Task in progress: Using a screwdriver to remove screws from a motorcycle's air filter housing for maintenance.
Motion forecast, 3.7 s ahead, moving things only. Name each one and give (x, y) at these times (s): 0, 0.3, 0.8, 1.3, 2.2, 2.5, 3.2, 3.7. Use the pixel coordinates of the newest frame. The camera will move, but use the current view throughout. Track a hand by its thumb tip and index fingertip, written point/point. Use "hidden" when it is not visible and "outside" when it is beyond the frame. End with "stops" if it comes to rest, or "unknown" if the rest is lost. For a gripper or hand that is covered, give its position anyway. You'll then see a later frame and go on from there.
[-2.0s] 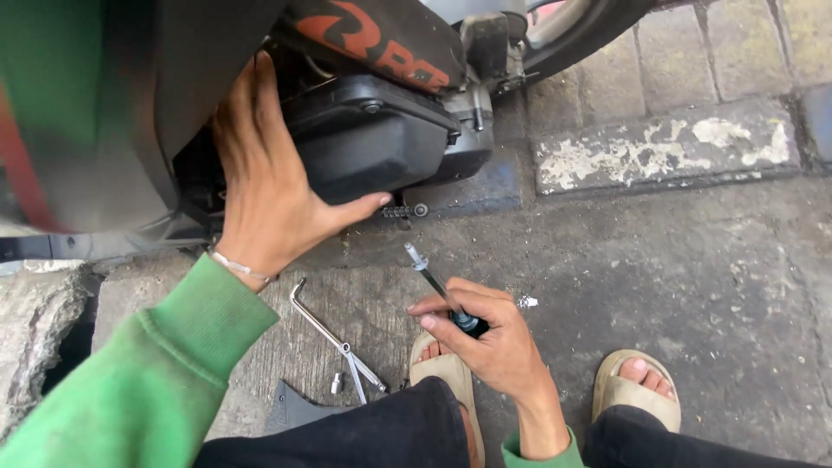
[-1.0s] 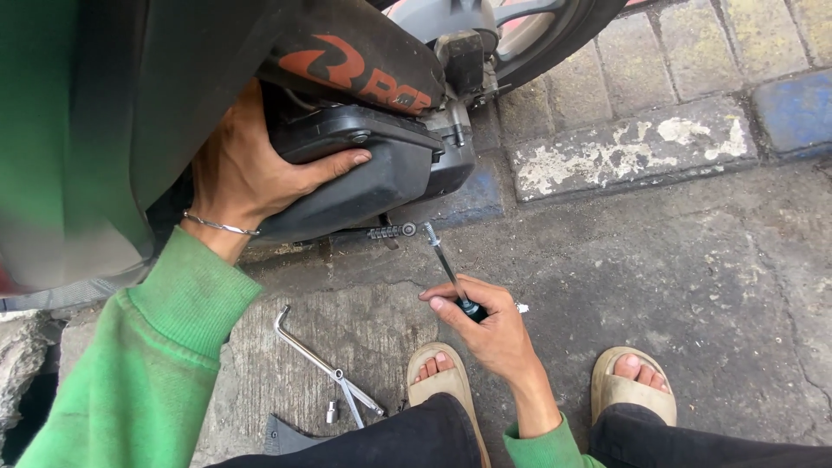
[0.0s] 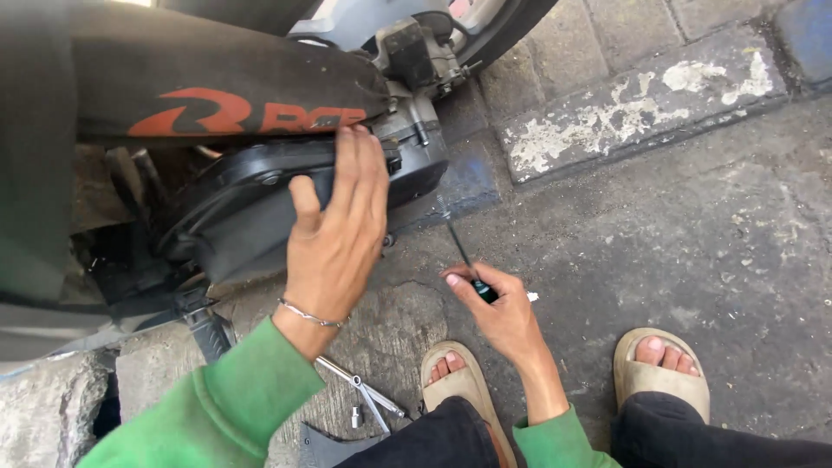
green-handled screwdriver: (473, 276) (478, 276) (446, 252) (449, 245) (445, 262) (447, 259) (448, 261) (443, 265)
small silver screw: (443, 209) (439, 210) (398, 185) (405, 169) (407, 169) (407, 168) (408, 169) hidden
left hand: (367, 204)/(371, 144) (368, 167)/(364, 139) (366, 165)/(364, 138) (364, 166)/(366, 138) (364, 167)/(367, 139) (365, 163)/(368, 137) (372, 154)/(365, 140) (375, 165)/(360, 151)
right hand: (452, 280)/(442, 282) (452, 282)/(456, 298) (429, 259)/(426, 264) (430, 247)/(423, 251) (433, 279)/(443, 251) (436, 270)/(438, 254) (435, 271)/(436, 247) (446, 263)/(431, 255)

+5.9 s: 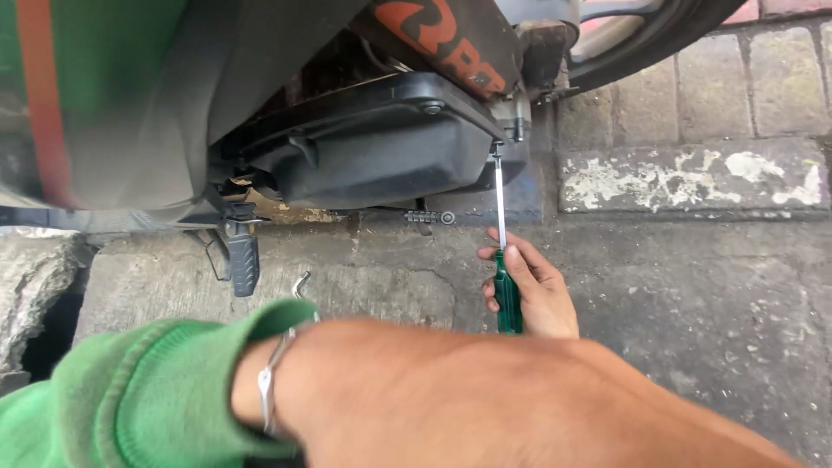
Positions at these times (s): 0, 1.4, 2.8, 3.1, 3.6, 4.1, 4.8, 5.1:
green-handled screwdriver: (502, 250) (523, 256) (508, 255) (504, 257) (500, 257) (502, 256) (508, 254) (499, 254)
right hand: (510, 249)/(495, 233) (534, 274)/(512, 273) (517, 262)/(494, 273) (486, 270)/(505, 279) (477, 275)/(500, 276) (480, 275)/(497, 275) (502, 265)/(506, 273) (485, 267)/(497, 270)

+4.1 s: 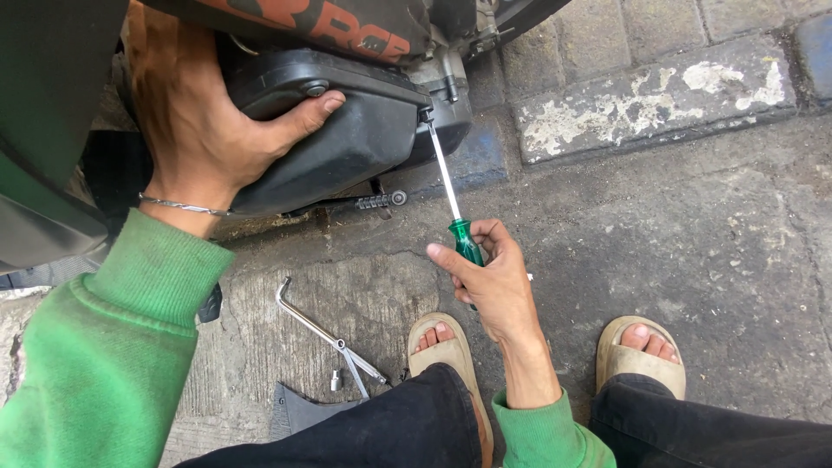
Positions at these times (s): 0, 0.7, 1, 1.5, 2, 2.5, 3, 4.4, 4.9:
green-handled screwdriver: (458, 220) (463, 216) (455, 218) (455, 215) (456, 214) (461, 210) (462, 211) (450, 203) (454, 204)
small silver screw: (429, 120) (429, 118) (429, 117) (427, 116) (424, 115) (424, 113) (426, 116) (412, 108) (413, 112)
left hand: (338, 92)/outside (336, 90)/(217, 2) (341, 90)/(222, 10) (337, 89)/(219, 7) (336, 88)/(219, 10) (340, 89)/(226, 11) (342, 89)/(229, 8) (320, 41)/(326, 23) unknown
right hand: (438, 245)/(457, 240) (458, 229)/(465, 236) (442, 234)/(456, 235) (454, 226)/(448, 236) (464, 220)/(447, 233) (461, 224)/(463, 232) (451, 233)/(472, 228) (443, 222)/(454, 222) (450, 218)/(460, 223)

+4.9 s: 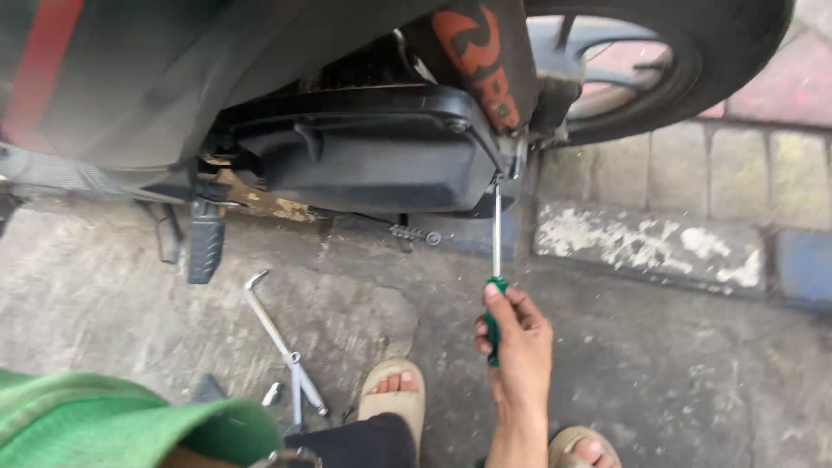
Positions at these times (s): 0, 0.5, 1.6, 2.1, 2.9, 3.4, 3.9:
green-handled screwdriver: (497, 276) (516, 284) (505, 287) (496, 287) (497, 280) stops
small silver screw: (498, 179) (521, 179) (515, 187) stops
right hand: (488, 288)/(493, 295) (512, 291)/(505, 307) (485, 301)/(501, 312) (478, 300)/(493, 306) (513, 292)/(481, 290) (501, 293)/(492, 300) (502, 294)/(493, 303)

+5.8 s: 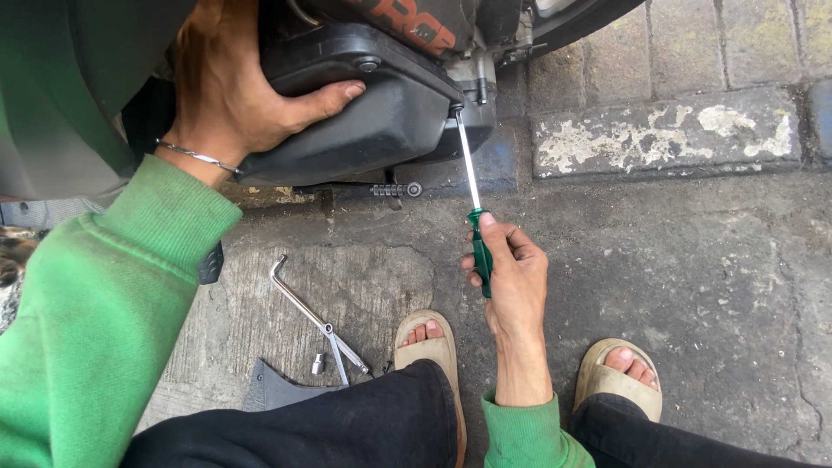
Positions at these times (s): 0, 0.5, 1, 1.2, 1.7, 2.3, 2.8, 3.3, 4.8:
small silver screw: (458, 109) (457, 107) (458, 107) (461, 106) (463, 108) (466, 109) (467, 107) (464, 108) (476, 110)
right hand: (486, 219)/(479, 240) (485, 220)/(474, 236) (469, 221)/(464, 227) (486, 219)/(461, 225) (480, 215)/(450, 234) (482, 212)/(444, 234) (459, 229)/(460, 247) (467, 208)/(465, 249) (474, 218)/(456, 239)

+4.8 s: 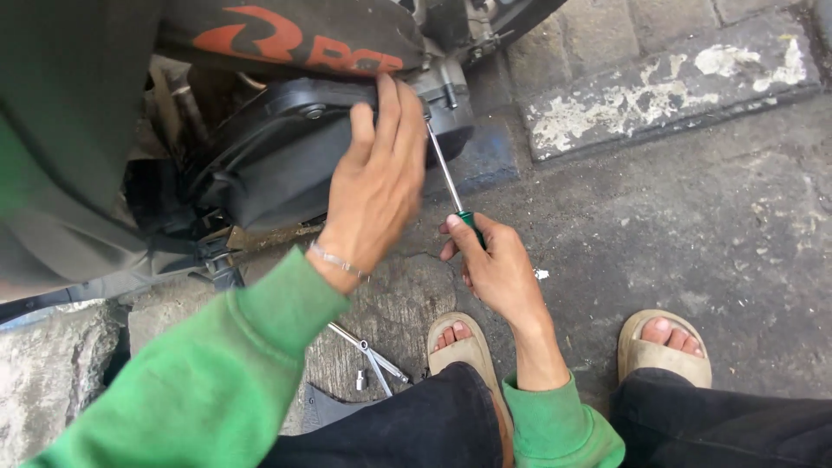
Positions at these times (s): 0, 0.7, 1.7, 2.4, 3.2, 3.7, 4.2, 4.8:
green-handled screwdriver: (462, 212) (466, 210) (459, 235) (382, 251) (380, 251) (379, 255) (356, 269) (368, 257)
small silver screw: (426, 118) hidden (395, 142) stops
left hand: (408, 147)/(407, 92) (423, 107)/(405, 94) (292, 153)/(197, 108) (333, 137)/(251, 70) (334, 138)/(254, 64) (334, 139)/(251, 64) (335, 138)/(248, 55) (337, 135)/(253, 62)
right hand: (452, 218)/(441, 240) (461, 214)/(444, 240) (452, 256)/(436, 261) (380, 277)/(360, 257) (377, 279)/(359, 258) (377, 279)/(355, 266) (370, 282)/(322, 280) (359, 275)/(351, 292)

